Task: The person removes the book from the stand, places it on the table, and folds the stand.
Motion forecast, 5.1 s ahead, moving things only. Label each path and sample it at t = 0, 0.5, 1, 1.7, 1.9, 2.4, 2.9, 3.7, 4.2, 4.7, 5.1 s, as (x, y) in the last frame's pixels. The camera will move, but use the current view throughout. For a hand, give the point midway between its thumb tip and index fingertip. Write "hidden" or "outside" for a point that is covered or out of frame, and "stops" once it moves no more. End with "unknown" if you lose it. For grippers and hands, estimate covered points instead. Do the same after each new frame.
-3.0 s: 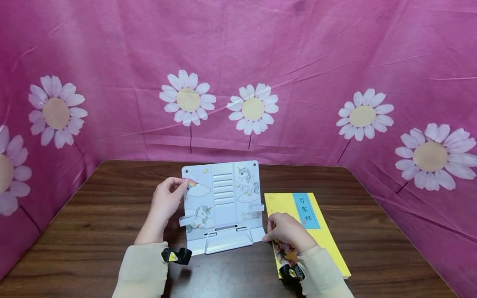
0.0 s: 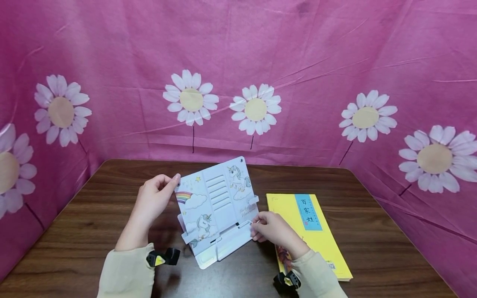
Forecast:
white unicorn book stand: (219, 209) (219, 210) (218, 211) (217, 214) (217, 214) (217, 214) (218, 215) (218, 217) stops
left hand: (180, 183) (185, 184) (183, 188) (190, 197) (188, 197) (190, 199) (194, 206) (195, 203) (194, 207) (196, 214) (196, 208)
right hand: (255, 229) (256, 225) (255, 222) (254, 220) (254, 220) (253, 220) (253, 219) stops

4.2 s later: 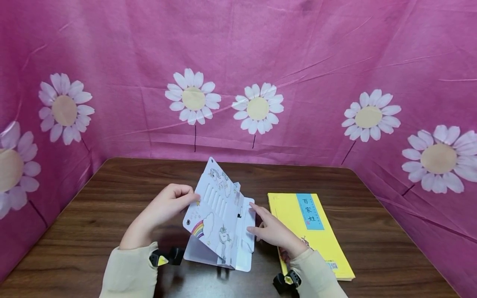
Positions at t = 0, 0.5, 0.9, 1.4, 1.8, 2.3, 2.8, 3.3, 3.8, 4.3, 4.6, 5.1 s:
white unicorn book stand: (220, 216) (221, 218) (221, 218) (221, 218) (221, 218) (221, 217) (224, 216) (232, 216) (236, 218) (240, 219) stops
left hand: (196, 206) (198, 213) (198, 207) (201, 202) (203, 201) (209, 194) (216, 195) (231, 195) (224, 197) (224, 221) (226, 224) (225, 235)
right hand: (252, 219) (250, 218) (251, 218) (233, 223) (217, 237) (208, 241) (214, 231) (224, 221) (241, 218) (255, 212) (262, 206) (269, 201)

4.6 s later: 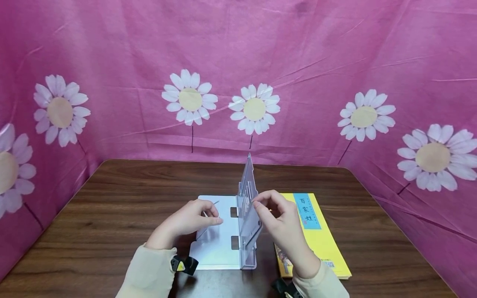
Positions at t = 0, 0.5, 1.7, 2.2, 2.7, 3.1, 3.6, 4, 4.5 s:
left hand: (223, 224) (222, 235) (218, 241) (214, 241) (215, 242) (225, 223) (229, 221) (236, 209) (245, 208)
right hand: (258, 205) (265, 200) (264, 199) (263, 199) (263, 199) (262, 198) (262, 198) (259, 196) (251, 200)

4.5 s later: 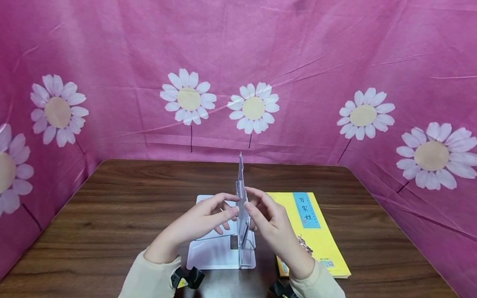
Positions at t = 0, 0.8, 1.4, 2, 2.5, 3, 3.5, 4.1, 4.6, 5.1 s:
white unicorn book stand: (238, 219) (231, 219) (225, 218) (221, 218) (214, 220) (208, 226) (207, 228) stops
left hand: (243, 208) (234, 201) (225, 203) (218, 209) (196, 217) (177, 235) (172, 243) (168, 246) (166, 247) (168, 244)
right hand: (249, 200) (236, 209) (248, 223) (247, 239) (243, 243) stops

